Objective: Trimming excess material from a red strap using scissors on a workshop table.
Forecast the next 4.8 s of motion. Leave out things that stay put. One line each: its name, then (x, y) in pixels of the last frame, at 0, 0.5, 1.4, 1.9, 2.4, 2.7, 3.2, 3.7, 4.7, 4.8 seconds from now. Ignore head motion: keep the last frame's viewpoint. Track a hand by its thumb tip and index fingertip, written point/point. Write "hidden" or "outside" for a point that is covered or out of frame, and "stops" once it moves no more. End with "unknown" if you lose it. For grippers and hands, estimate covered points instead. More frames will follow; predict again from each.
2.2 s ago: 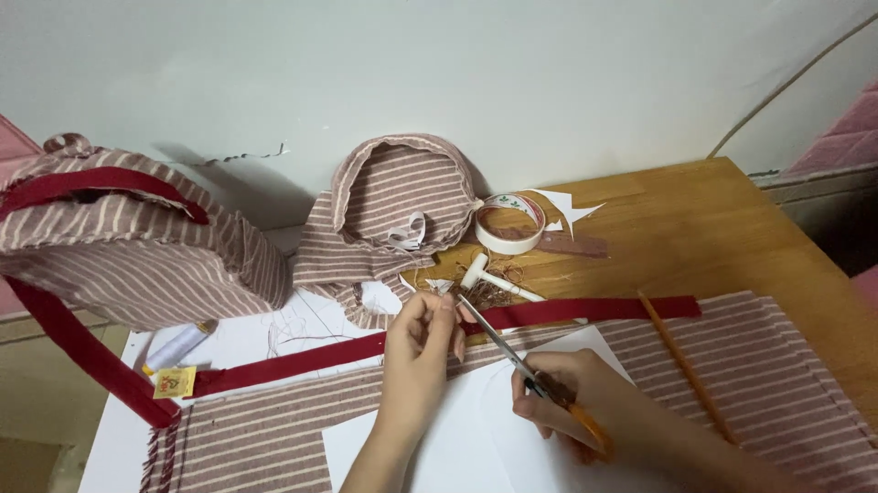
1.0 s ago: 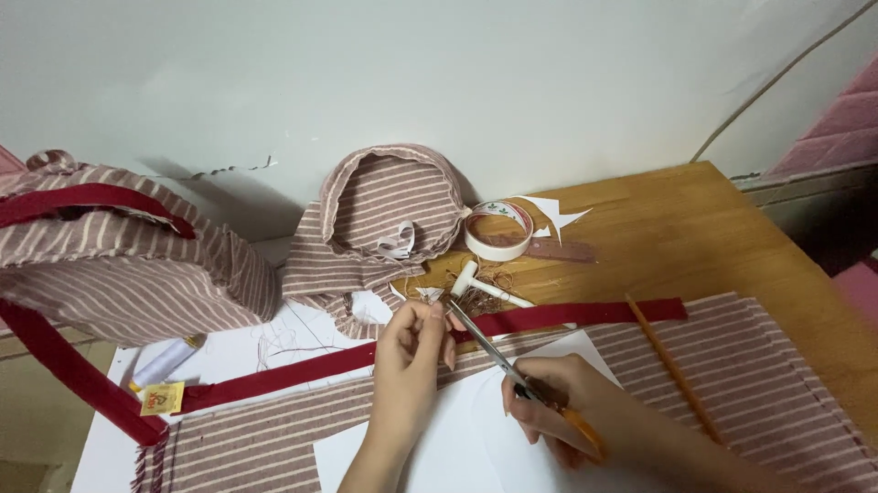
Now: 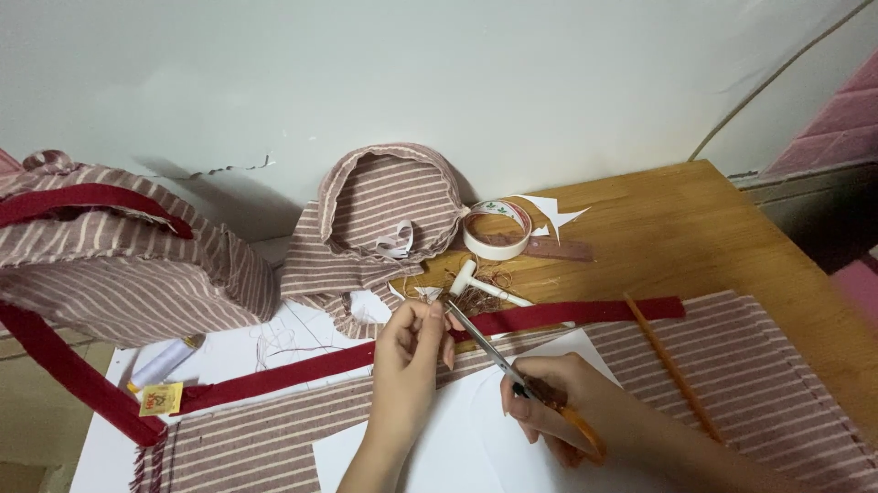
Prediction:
right hand: (500, 401)/(515, 416) (491, 409)/(518, 423) (496, 404)/(514, 423) (496, 403)/(512, 422) (500, 403)/(512, 418) (502, 405)/(505, 416) (503, 405)/(506, 417) (492, 408)/(514, 424) (499, 410)/(491, 342) (502, 408)/(501, 320)

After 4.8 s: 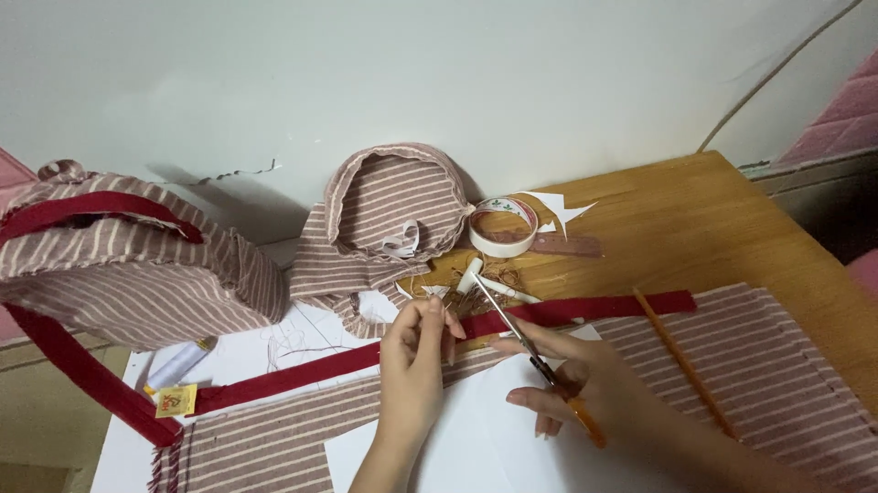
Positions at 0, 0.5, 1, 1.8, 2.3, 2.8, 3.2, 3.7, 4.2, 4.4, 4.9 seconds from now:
orange-handled scissors: (542, 367) (545, 382) (541, 386) stops
right hand: (511, 405)/(509, 317) (517, 398)/(493, 336) (514, 400)/(487, 350) (517, 405)/(496, 343) (513, 408)/(494, 344) (509, 411)/(490, 343) (515, 403)/(476, 350) (511, 412)/(486, 348) (505, 409)/(471, 344) (513, 402)/(472, 347) (508, 408)/(467, 354)

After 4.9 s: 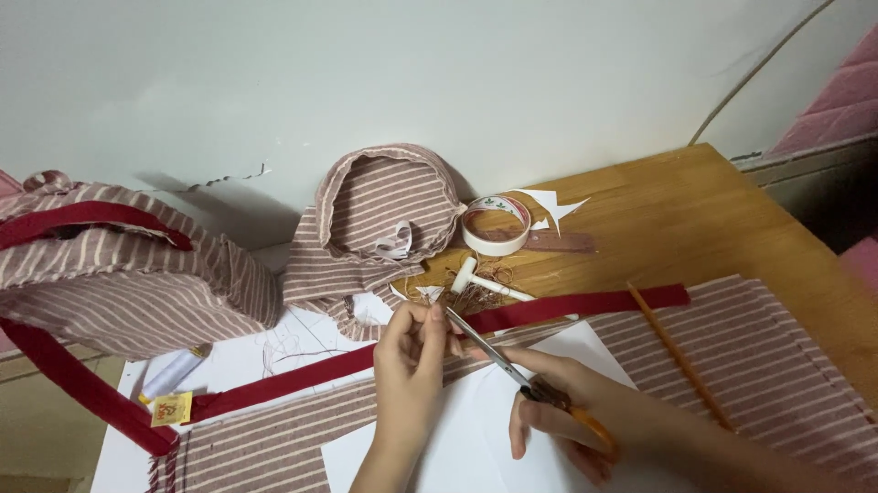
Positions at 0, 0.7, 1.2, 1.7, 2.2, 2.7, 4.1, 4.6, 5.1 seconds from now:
orange-handled scissors: (534, 388) (533, 387) (533, 388) (532, 391) (559, 350) (567, 356) (575, 336) (571, 341) (566, 349)
tiny fabric scrap: (440, 304) (439, 305) (438, 304) (438, 302) (472, 321) (505, 345) (525, 339) (516, 346) (495, 328)
left hand: (438, 309)/(450, 339) (439, 308)/(451, 338) (439, 307)/(452, 335) (438, 307)/(451, 339) (473, 326)/(481, 356) (504, 347)/(500, 375) (491, 344)/(495, 318) (509, 354)/(510, 344) (489, 339)/(492, 330)
right hand: (502, 409)/(461, 355) (510, 404)/(465, 349) (503, 408)/(466, 352) (500, 416)/(467, 353) (516, 367)/(516, 345) (518, 366)/(538, 333) (526, 345)/(549, 323) (521, 351)/(543, 330) (520, 360)/(530, 348)

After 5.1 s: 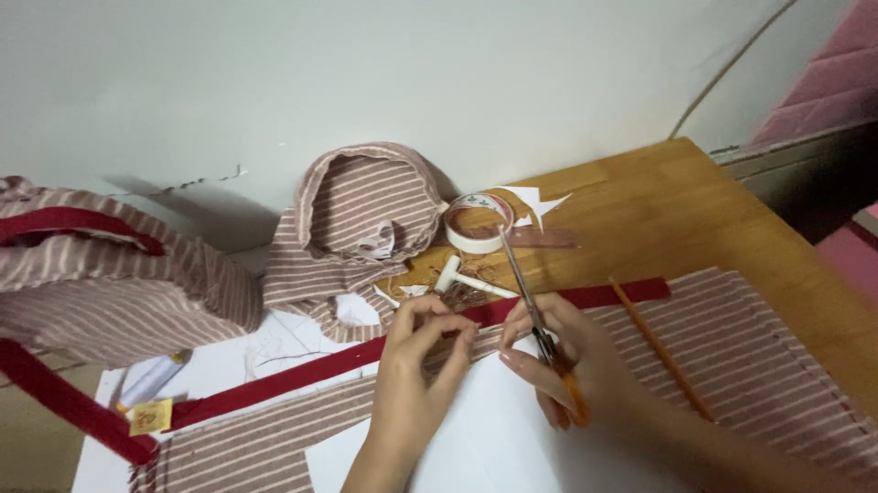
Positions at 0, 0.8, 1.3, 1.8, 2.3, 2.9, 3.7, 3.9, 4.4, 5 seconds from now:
orange-handled scissors: (546, 345) (522, 378) stops
tiny fabric scrap: (476, 326) (436, 316) stops
left hand: (470, 337)/(473, 328) (433, 316)/(440, 320) (430, 317)/(438, 328) (430, 317)/(440, 329) (428, 316)/(439, 328) (428, 314)/(436, 329) (432, 318)/(438, 330) stops
right hand: (501, 357)/(511, 345) (498, 397)/(470, 380) (495, 405)/(474, 385) (497, 404)/(475, 392) (492, 407)/(484, 401) (490, 405)/(491, 406) stops

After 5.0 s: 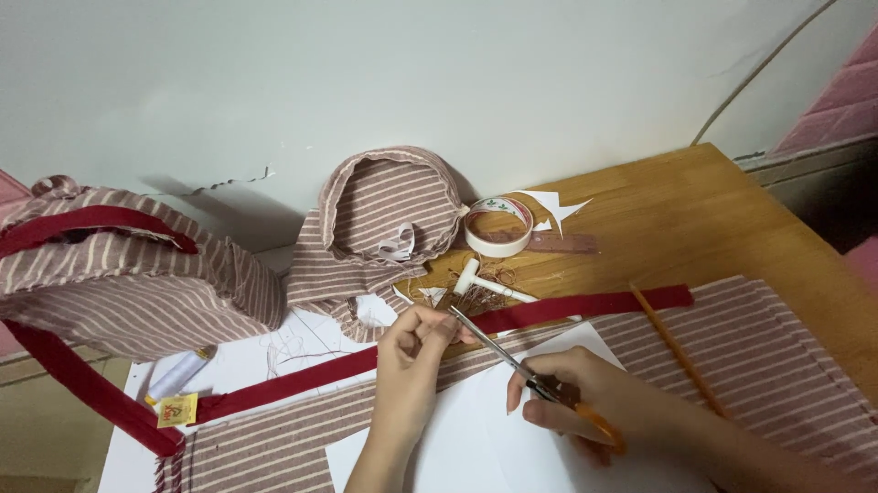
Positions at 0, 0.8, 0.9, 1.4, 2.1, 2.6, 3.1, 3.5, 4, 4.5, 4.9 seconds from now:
orange-handled scissors: (538, 382) (542, 381) (541, 382) (539, 384) (544, 385) (541, 385) (542, 386) (541, 389) (558, 348) (570, 348) (568, 349)
tiny fabric scrap: (456, 318) (457, 320) (456, 321) (456, 322) (457, 321) (457, 323) (457, 322) (456, 323) (480, 339) (514, 363) (515, 364)
left hand: (453, 316)/(465, 330) (452, 320)/(466, 332) (454, 321)/(466, 335) (450, 326)/(463, 335) (452, 324)/(467, 335) (452, 323)/(463, 335) (452, 324)/(465, 336) (451, 322)/(461, 337) (470, 343)/(484, 346) (510, 365)/(517, 374) (511, 369)/(519, 378)
right hand: (511, 408)/(514, 415) (517, 410)/(522, 412) (516, 411)/(521, 415) (513, 413)/(522, 419) (518, 408)/(518, 415) (512, 414)/(524, 420) (514, 412)/(519, 419) (510, 417)/(524, 424) (516, 375)/(528, 374) (524, 368)/(559, 360) (524, 369)/(559, 360)

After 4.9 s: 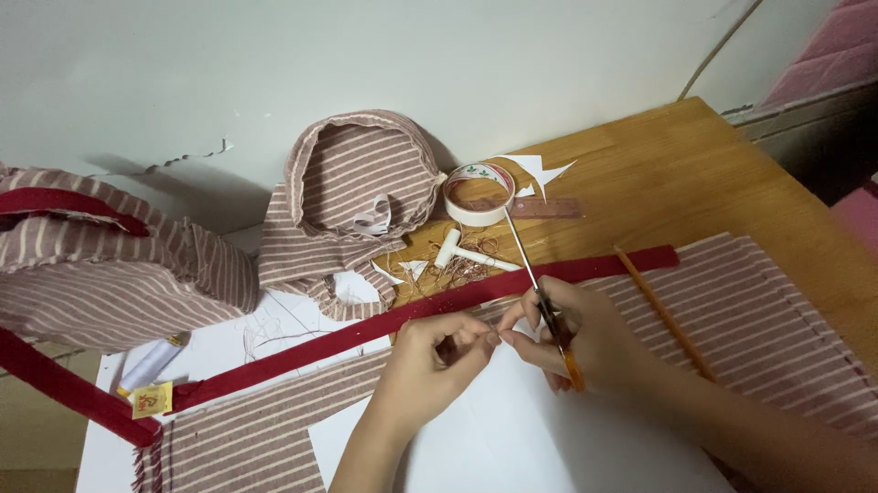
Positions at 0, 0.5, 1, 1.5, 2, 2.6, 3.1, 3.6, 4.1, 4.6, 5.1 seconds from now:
orange-handled scissors: (550, 316) (556, 304) (555, 307) (555, 308) (554, 310) (552, 310) (533, 323) (532, 342) (531, 348) stops
tiny fabric scrap: (497, 334) (499, 322) (499, 324) (499, 326) (499, 329) (499, 327) (457, 293) (439, 291) (437, 298) stops
left hand: (492, 339)/(501, 348) (491, 335)/(499, 331) (490, 337)/(501, 330) (493, 342)/(501, 336) (495, 342)/(503, 340) (494, 342)/(503, 333) (452, 305)/(460, 296) (437, 297)/(446, 299) (434, 299)/(443, 311) stops
right hand: (506, 338)/(541, 328) (508, 328)/(553, 323) (508, 330)/(549, 324) (509, 332)/(548, 326) (509, 334)/(548, 328) (508, 333)/(544, 325) (504, 353)/(508, 360) (509, 371)/(489, 365) (510, 384)/(490, 368) stops

